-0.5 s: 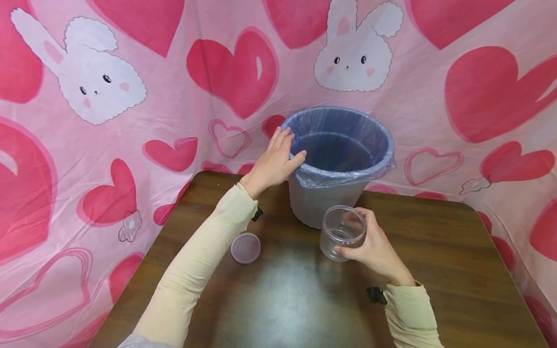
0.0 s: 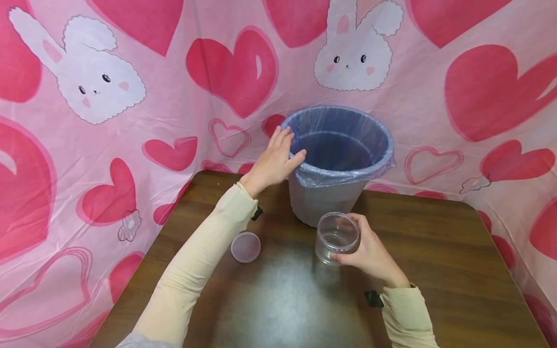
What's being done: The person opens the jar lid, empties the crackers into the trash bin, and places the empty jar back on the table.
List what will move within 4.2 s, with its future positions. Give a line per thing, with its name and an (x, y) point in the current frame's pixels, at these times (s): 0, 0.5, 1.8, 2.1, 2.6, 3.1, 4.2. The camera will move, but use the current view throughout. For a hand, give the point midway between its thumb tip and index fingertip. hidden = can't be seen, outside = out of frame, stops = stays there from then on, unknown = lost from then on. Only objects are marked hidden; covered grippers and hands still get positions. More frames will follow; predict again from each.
clear plastic jar: (337, 239) (332, 244) (325, 257) (324, 258) (323, 260) (321, 262) hidden
right hand: (339, 240) (334, 245) (327, 258) (326, 259) (325, 262) (324, 264) unknown

